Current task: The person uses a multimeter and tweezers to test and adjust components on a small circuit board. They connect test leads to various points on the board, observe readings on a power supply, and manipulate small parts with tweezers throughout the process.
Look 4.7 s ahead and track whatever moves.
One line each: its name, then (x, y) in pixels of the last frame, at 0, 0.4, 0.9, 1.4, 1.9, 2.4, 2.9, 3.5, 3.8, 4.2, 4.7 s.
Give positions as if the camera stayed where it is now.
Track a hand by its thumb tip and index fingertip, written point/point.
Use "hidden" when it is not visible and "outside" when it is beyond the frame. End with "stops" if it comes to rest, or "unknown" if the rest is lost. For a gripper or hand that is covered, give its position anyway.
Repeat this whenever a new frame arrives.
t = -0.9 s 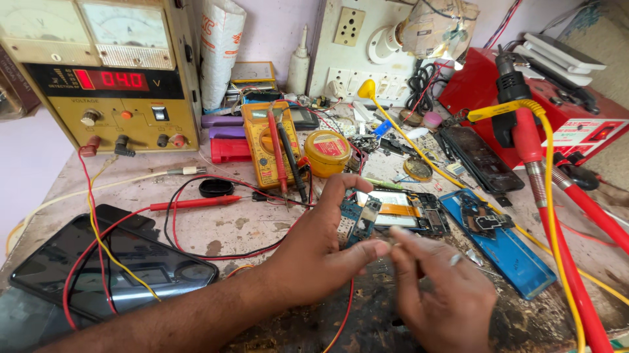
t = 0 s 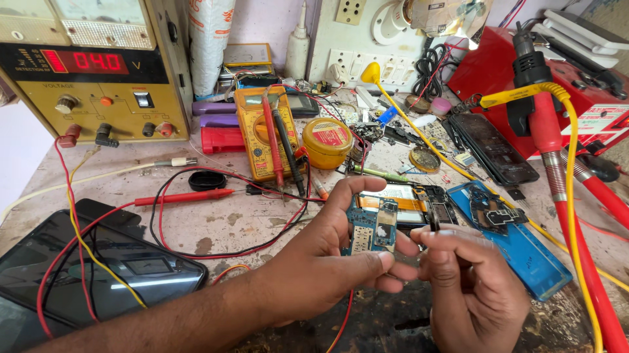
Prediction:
small blue circuit board: (372, 227) (366, 225) (374, 221) (374, 217) (371, 215) (375, 223) (385, 255) (390, 234) (395, 240) (395, 243) (390, 235)
metal tweezers: (432, 227) (437, 235) (447, 256) (440, 292) (473, 301) (462, 303) (468, 302) (460, 298) (465, 296) (476, 304) (435, 296)
left hand: (386, 256)/(385, 189) (373, 245)/(374, 187) (377, 233)/(381, 186) (376, 236)/(385, 187) (375, 235)/(385, 179) (377, 237)/(373, 189) (389, 270)/(398, 253) (386, 254)/(400, 203) (396, 274)/(404, 206) (403, 276)/(392, 219) (402, 269)/(403, 216)
right hand: (436, 250)/(437, 237) (434, 245)/(452, 217) (456, 255)/(428, 226) (436, 253)/(453, 218) (425, 242)/(424, 227) (409, 247)/(416, 231) (417, 243)/(427, 228) (408, 245)/(416, 225) (419, 241)/(427, 219) (447, 289)/(464, 265) (422, 300)/(449, 303)

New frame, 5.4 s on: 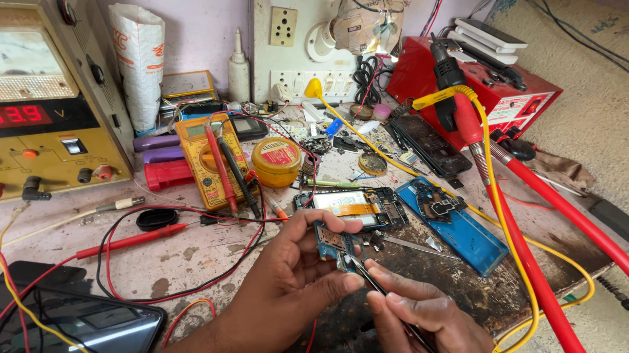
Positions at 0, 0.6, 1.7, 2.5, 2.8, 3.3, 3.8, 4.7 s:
small blue circuit board: (336, 246) (330, 250) (328, 248) stops
metal tweezers: (385, 296) (369, 294) (378, 298) (376, 298) (371, 296) (365, 294) (379, 300) (373, 298)
left hand: (352, 283)/(342, 230) (353, 284)/(331, 236) (354, 285)/(332, 233) (354, 287)/(329, 236) (353, 287)/(327, 237) (350, 285)/(326, 236) (353, 286)/(330, 231) (353, 282)/(329, 231)
right hand: (375, 294)/(392, 296) (369, 318)/(381, 309) (381, 313)/(396, 305) (375, 311)/(387, 296) (369, 314)/(384, 299) (372, 320)/(381, 312) (376, 300)/(393, 301) (369, 303)/(384, 303)

